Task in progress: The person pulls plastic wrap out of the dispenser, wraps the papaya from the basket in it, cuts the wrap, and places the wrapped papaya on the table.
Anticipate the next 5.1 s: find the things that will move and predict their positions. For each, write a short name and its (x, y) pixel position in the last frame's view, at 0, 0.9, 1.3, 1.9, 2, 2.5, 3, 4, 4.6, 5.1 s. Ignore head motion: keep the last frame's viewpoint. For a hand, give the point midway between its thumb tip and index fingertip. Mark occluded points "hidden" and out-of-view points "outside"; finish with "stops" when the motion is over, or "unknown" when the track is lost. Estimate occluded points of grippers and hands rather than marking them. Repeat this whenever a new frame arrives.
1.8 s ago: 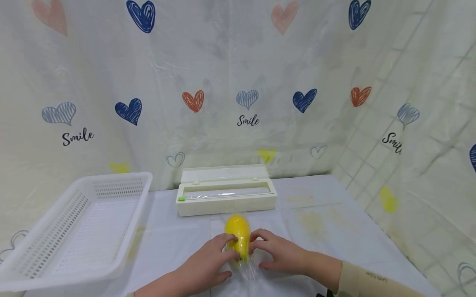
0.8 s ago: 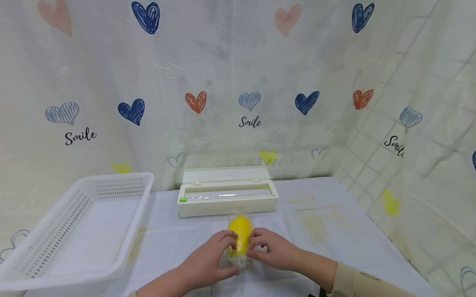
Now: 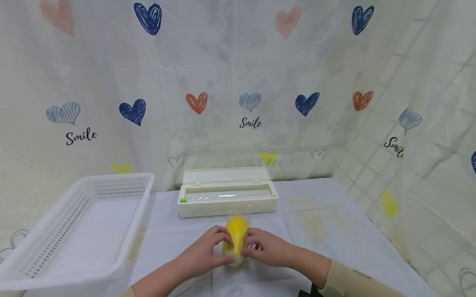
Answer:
left hand: (241, 254) (244, 246) (243, 249) (245, 251) (244, 250) (245, 250) (238, 249) (239, 242) (238, 242) (234, 237)
right hand: (248, 256) (247, 243) (249, 244) (248, 249) (248, 250) (246, 250) (246, 248) (251, 226) (255, 230) (261, 232)

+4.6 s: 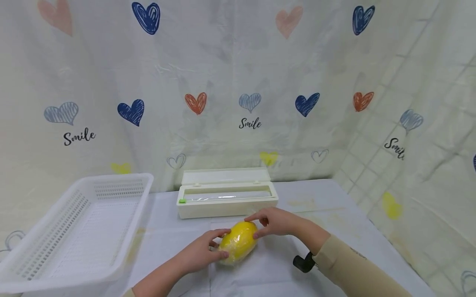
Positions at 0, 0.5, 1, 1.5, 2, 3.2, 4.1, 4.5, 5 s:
left hand: (237, 244) (233, 239) (223, 232) (226, 246) (234, 235) (236, 226) (230, 259) (235, 264) (238, 261)
right hand: (255, 231) (260, 234) (262, 234) (250, 228) (251, 231) (249, 236) (251, 236) (260, 248) (254, 258)

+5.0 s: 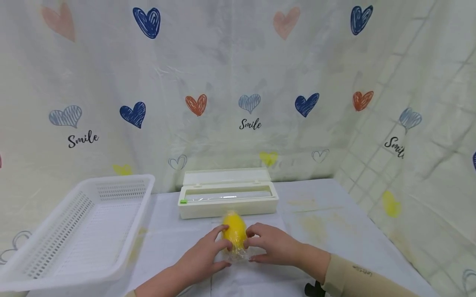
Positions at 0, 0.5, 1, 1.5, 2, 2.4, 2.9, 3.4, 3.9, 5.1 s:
left hand: (238, 260) (236, 255) (236, 249) (233, 241) (234, 233) (236, 232) (235, 236) (235, 237) (233, 236) (225, 231)
right hand: (254, 257) (250, 253) (247, 246) (245, 234) (245, 238) (244, 235) (244, 233) (244, 233) (245, 235) (253, 225)

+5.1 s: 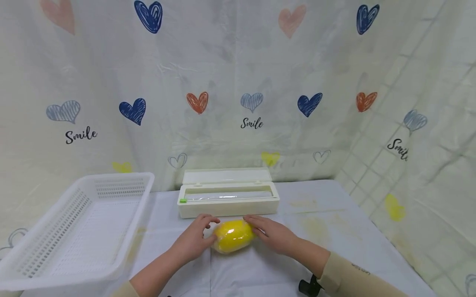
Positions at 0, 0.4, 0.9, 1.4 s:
right hand: (254, 225) (257, 235) (254, 229) (252, 226)

